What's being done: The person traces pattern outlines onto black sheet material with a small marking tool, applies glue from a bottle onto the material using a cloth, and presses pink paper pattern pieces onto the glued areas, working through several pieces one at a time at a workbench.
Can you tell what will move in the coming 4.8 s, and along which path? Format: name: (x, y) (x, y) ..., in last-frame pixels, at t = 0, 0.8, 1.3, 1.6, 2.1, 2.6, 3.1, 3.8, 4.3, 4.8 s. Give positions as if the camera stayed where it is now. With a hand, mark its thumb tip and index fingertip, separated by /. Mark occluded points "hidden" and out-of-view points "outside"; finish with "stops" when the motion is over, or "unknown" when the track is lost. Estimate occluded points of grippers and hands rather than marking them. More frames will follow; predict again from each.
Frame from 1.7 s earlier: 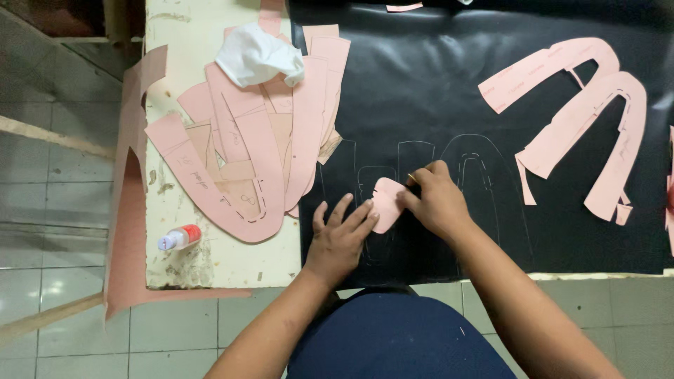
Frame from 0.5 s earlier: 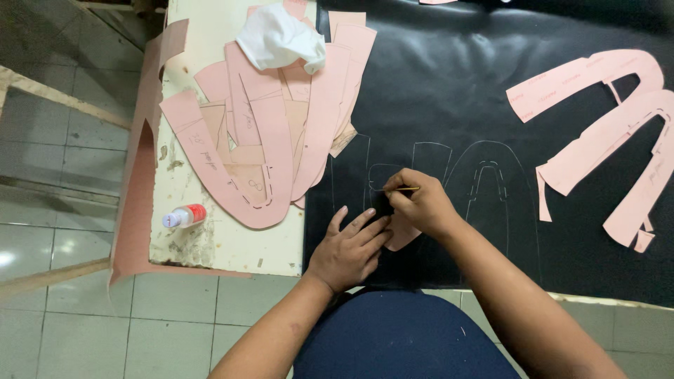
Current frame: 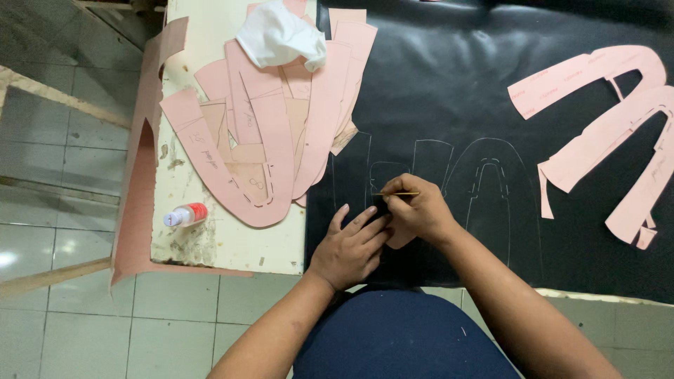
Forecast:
small rounded pink pattern piece: (400, 232) (400, 232) (400, 232) (410, 223) (450, 213) (491, 253) (498, 254) stops
thin gold marking tool: (398, 194) (397, 188) (413, 195) hidden hidden hidden hidden hidden hidden hidden
left hand: (382, 249)/(390, 230) (382, 251)/(390, 232) (382, 253)/(392, 232) (381, 251)/(392, 230) (380, 251)/(390, 223) (384, 250)/(387, 224) (455, 264)/(461, 228) (458, 265)/(461, 227) stops
right hand: (388, 196)/(386, 191) (386, 189)/(384, 183) (421, 176)/(407, 183) (437, 201)/(435, 195) (472, 221)/(475, 217) (478, 287)/(482, 279) (494, 269)/(498, 257) (492, 267)/(496, 253) (507, 267)/(509, 250) (494, 268)/(497, 253)

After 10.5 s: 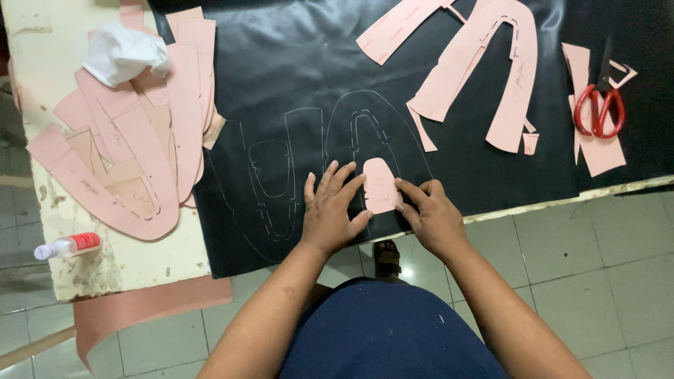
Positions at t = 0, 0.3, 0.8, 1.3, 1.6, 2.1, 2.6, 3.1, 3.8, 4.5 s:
left hand: (369, 214)/(364, 176) (368, 215)/(362, 178) (368, 216)/(363, 178) (367, 214)/(363, 177) (369, 214)/(370, 188) (375, 215)/(380, 203) (391, 226)/(383, 200) (395, 229)/(392, 212) (395, 227)/(392, 202) (395, 228)/(391, 200)
right hand: (399, 207)/(399, 183) (403, 210)/(411, 186) (400, 211)/(405, 196) (398, 212)/(405, 198) (400, 212)/(409, 196) (403, 218)/(404, 197) (389, 177)/(386, 171) (362, 196)/(366, 195) (364, 188)/(367, 185) (362, 186)/(365, 181)

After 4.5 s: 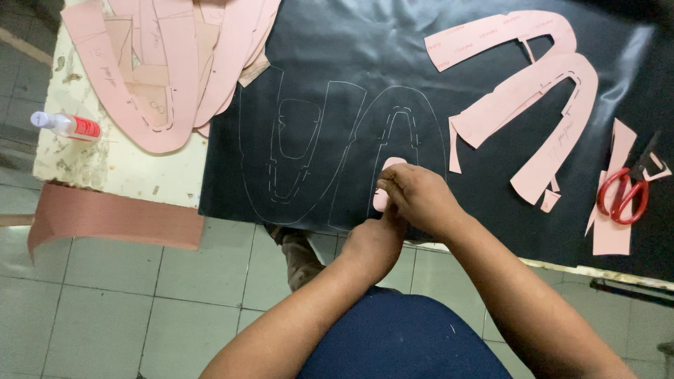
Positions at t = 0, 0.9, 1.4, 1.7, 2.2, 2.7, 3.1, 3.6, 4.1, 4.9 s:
thin gold marking tool: hidden hidden hidden hidden (418, 185) (418, 199) (425, 203) (419, 214) (422, 207) (427, 196)
left hand: (391, 237)/(398, 210) (391, 232)/(398, 200) (391, 231)/(399, 204) (391, 231)/(396, 205) (381, 225)/(397, 203) (379, 216)/(399, 201) (381, 201)/(392, 199) (375, 202)/(392, 196) (371, 199)/(393, 195) (371, 207)/(386, 199)
right hand: (379, 184)/(384, 180) (386, 174)/(389, 171) (390, 160)/(393, 155) (402, 151)/(405, 147) (424, 185)/(427, 181) (420, 199)/(423, 195) (426, 205)/(427, 202) (418, 218)/(421, 215) (394, 220)/(396, 215) (421, 200)/(415, 190)

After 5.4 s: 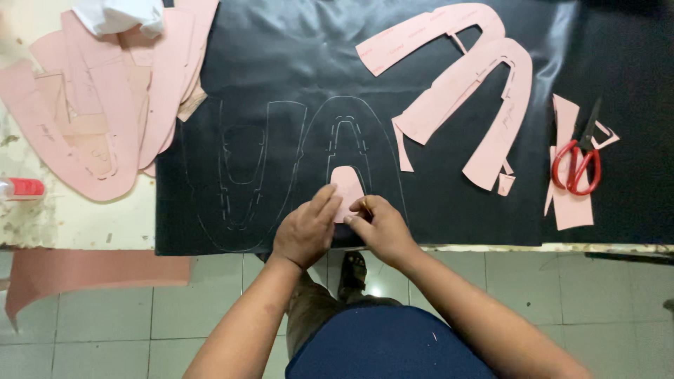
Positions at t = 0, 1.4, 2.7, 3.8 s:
small rounded pink pattern piece: (347, 194) (375, 190) (400, 176) (397, 177)
thin gold marking tool: (365, 204) (405, 196) hidden hidden
notched tan pattern piece: (193, 102) (193, 102) (215, 102) (223, 137)
left hand: (330, 220)/(338, 199) (319, 223)/(323, 204) (228, 140)/(228, 113) (216, 123)/(222, 111)
right hand: (348, 217)/(354, 208) (387, 203)/(387, 197) (406, 189)/(417, 187) (403, 191)/(414, 189)

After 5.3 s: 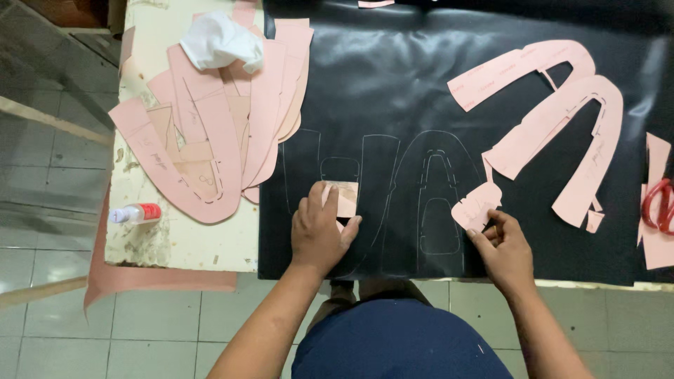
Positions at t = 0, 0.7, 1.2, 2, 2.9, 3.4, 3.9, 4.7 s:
thin gold marking tool: hidden (428, 204) (408, 181) (379, 181) (368, 177) (352, 180) (366, 171) hidden
notched tan pattern piece: (339, 202) (339, 194) (338, 194) (339, 193) (338, 192) (334, 192) (337, 194) (374, 251)
left hand: (356, 221)/(334, 190) (355, 218)/(333, 191) (355, 218)/(331, 192) (354, 218)/(333, 193) (354, 215)/(334, 192) (352, 215)/(332, 188) (354, 216)/(332, 193) (374, 272)/(368, 238)
right hand: (471, 233)/(493, 214) (437, 180)/(419, 188) (405, 184)/(399, 180) (377, 184)/(369, 178) (366, 183)/(359, 175) (349, 185)/(341, 176) (367, 172)/(360, 171) (474, 219)/(478, 200)

